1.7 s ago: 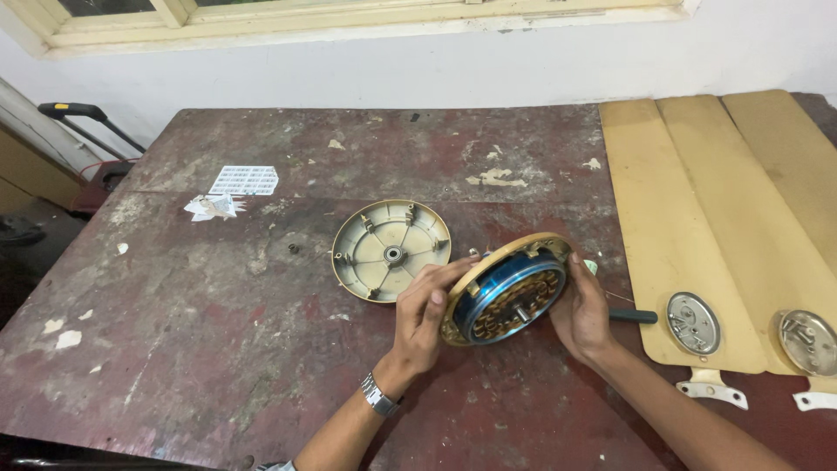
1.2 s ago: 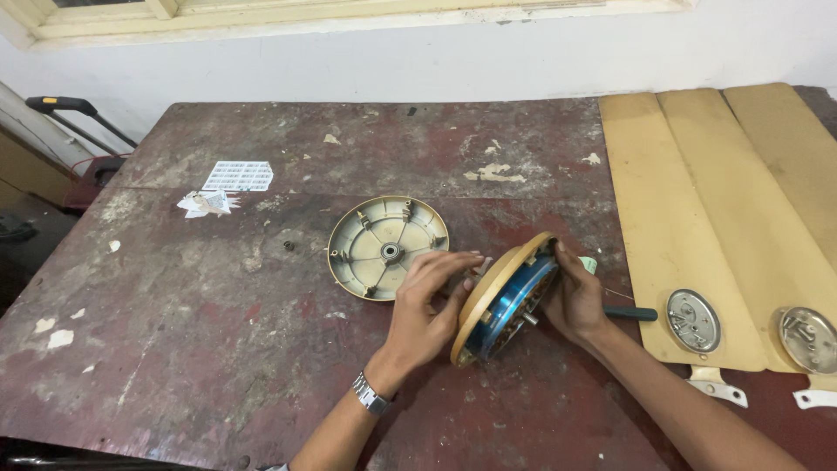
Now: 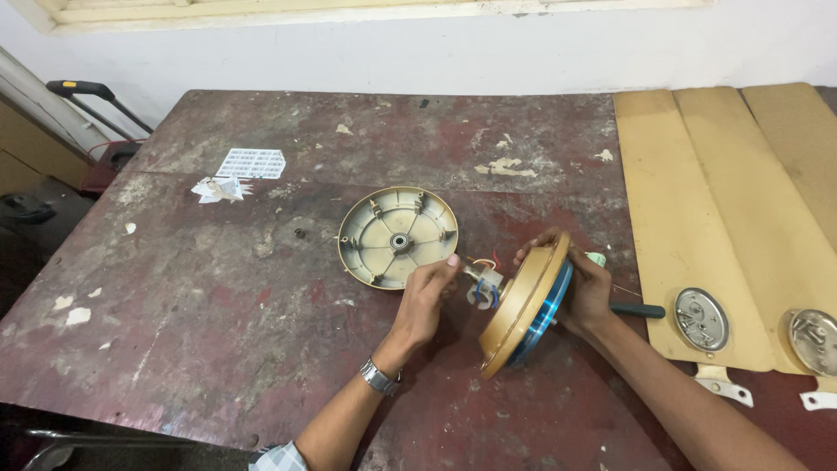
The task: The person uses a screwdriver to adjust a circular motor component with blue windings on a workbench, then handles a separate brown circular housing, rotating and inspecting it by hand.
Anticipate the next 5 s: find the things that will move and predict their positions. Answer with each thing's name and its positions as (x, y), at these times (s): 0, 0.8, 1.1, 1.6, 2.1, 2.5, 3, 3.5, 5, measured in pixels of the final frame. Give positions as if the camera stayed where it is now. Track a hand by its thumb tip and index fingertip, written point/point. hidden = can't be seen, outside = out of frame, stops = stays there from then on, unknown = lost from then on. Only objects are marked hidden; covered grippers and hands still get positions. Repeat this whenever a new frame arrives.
gold fan motor with blue ring and copper windings: (528, 304) (535, 312) (544, 299) (530, 267) (525, 225) (498, 190) (528, 147) stops
brown circular motor housing with cream interior: (398, 238) (398, 238) (398, 238) (405, 239) (388, 243) (388, 255) (443, 332) (464, 319) (528, 278)
screwdriver with dark green handle: (628, 309) (628, 309) (628, 309) (628, 309) (628, 309) (628, 309) (599, 326) (555, 341) hidden
left hand: (452, 255)/(455, 286) (466, 268)/(467, 279) (461, 266)/(463, 286) (454, 283)/(448, 271) (433, 283)/(431, 273) (424, 307)/(429, 291) (460, 341)/(450, 318) (424, 287)/(417, 274) (503, 288)/(486, 264)
right hand: (571, 240)/(538, 247) (573, 238)/(541, 245) (578, 236)/(544, 241) (576, 238)/(541, 234) (578, 235)/(557, 230) (540, 195)/(537, 184) (608, 332)/(606, 311) (543, 341)/(536, 318) (523, 324)/(537, 271)

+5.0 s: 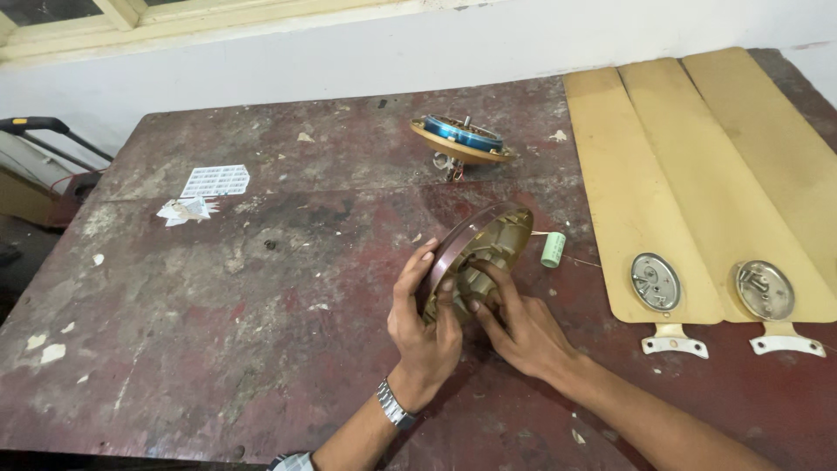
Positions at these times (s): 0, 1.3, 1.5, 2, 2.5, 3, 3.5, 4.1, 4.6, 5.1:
brown circular motor housing with cream interior: (476, 266) (490, 279) (516, 265) (512, 268) (512, 272) (477, 294) (476, 303) (479, 298) (473, 301) (483, 294)
left hand: (447, 277)/(426, 256) (510, 333)/(535, 319) (403, 309)/(381, 292) (414, 268)/(421, 262) (411, 260)/(426, 254) (410, 279)/(447, 256) (400, 282)/(448, 262) (407, 300)/(454, 275) (400, 281)/(445, 256) (400, 265)/(438, 254)
right hand: (480, 309)/(487, 258) (533, 288)/(520, 310) (547, 272)/(548, 300) (543, 277)/(551, 303) (538, 287)/(554, 308) (509, 303)/(518, 318) (510, 311)/(517, 326) (513, 308)/(519, 319) (514, 311)/(517, 329) (510, 295)/(495, 303)

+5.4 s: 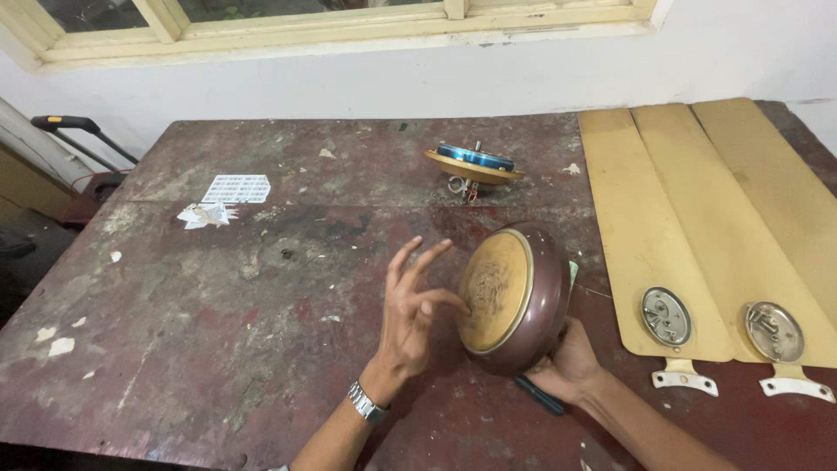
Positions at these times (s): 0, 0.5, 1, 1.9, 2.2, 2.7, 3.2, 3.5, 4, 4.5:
brown circular motor housing with cream interior: (513, 298) (511, 302) (520, 295) (548, 271) (555, 264) (565, 255) (577, 243) stops
left hand: (428, 301)/(468, 300) (433, 301)/(469, 274) (438, 314)/(475, 289) (450, 289)/(451, 276) (450, 293)/(454, 284) (456, 299)/(460, 290) (461, 300)/(456, 299) (463, 301)/(450, 313) stops
right hand: (537, 317)/(541, 332) (539, 310)/(531, 321) (544, 304)/(521, 312) (592, 276)/(536, 269) (586, 276)/(569, 294) (589, 281)/(600, 309) (594, 262)/(573, 255) (613, 252)/(561, 243) (614, 254)/(561, 240) (615, 253)/(565, 247)

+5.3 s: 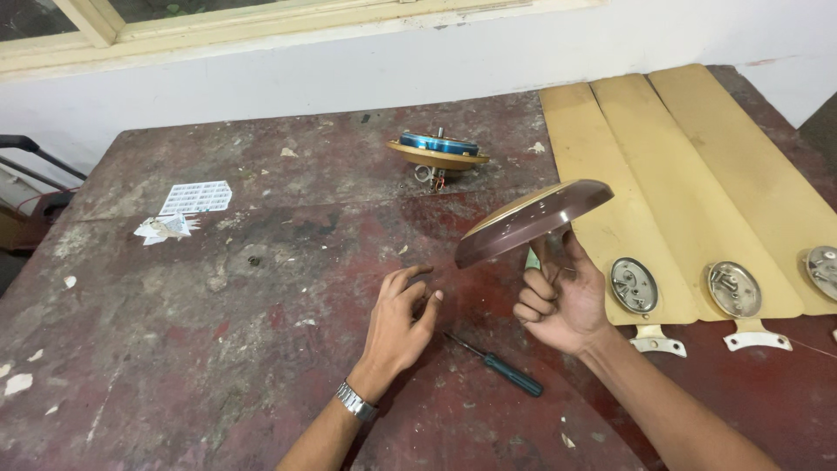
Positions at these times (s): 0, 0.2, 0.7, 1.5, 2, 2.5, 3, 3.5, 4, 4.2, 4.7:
brown circular motor housing with cream interior: (534, 222) (532, 225) (530, 223) (528, 223) (528, 221) (536, 218) (539, 217) (551, 208) (549, 207) (547, 205) (537, 214)
left hand: (437, 297)/(424, 308) (431, 290)/(422, 289) (437, 297)/(425, 293) (433, 298)/(430, 305) (429, 298)/(425, 300) (443, 305)/(430, 319) (448, 304)/(437, 302) (509, 291)/(499, 254) (516, 289)/(506, 266) (522, 298)/(524, 264) (506, 337)/(510, 312)
right hand: (572, 232)/(528, 229) (571, 233)/(523, 228) (570, 232)/(520, 228) (573, 231)/(520, 227) (570, 232)/(518, 226) (578, 229)/(529, 229) (582, 227)/(537, 228) (595, 221)/(546, 220) (593, 222)/(543, 215) (592, 221)/(543, 214) (582, 227)/(530, 219)

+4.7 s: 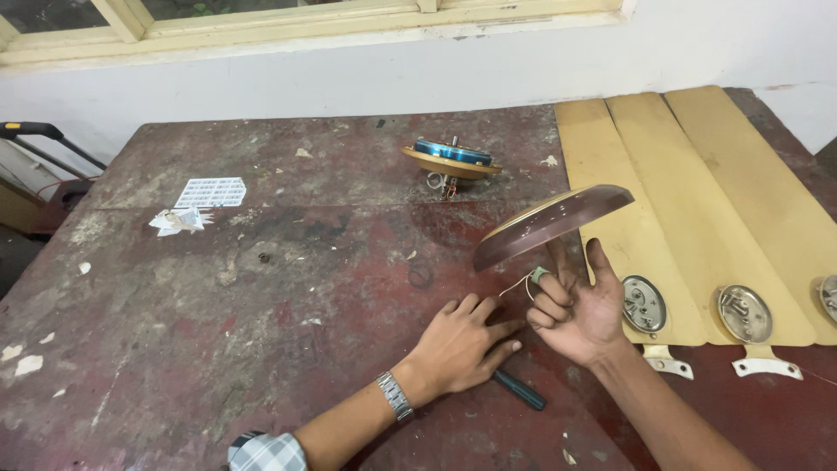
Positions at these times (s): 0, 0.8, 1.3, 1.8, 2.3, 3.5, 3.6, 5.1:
brown circular motor housing with cream interior: (553, 226) (486, 252) (483, 257) (484, 254) (488, 248) (480, 252) (480, 254) (479, 259)
pale green capacitor with wires: (539, 276) hidden hidden hidden hidden (526, 291) stops
left hand: (516, 347)/(520, 322) (476, 363)/(486, 353) (476, 363)/(491, 352) (474, 360)/(489, 351) (469, 358)/(486, 348) (426, 298)/(429, 284) (427, 299)/(431, 284) (441, 298)/(420, 281)
right hand: (598, 241)/(546, 231) (528, 258)/(483, 256) (525, 261)/(484, 264) (523, 264)/(481, 261) (518, 266)/(476, 248) (499, 278)/(474, 252) (497, 280)/(474, 252) (489, 290)/(487, 270)

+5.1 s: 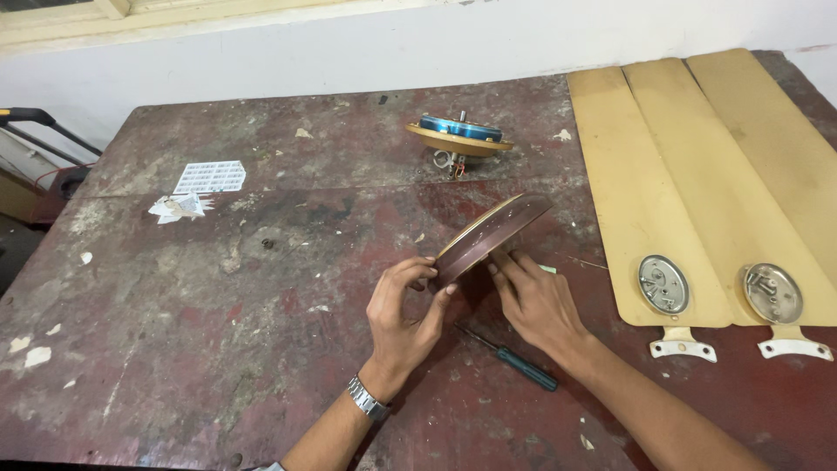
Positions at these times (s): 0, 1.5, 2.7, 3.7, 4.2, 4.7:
right hand: (500, 274)/(498, 253) (476, 292)/(488, 242) stops

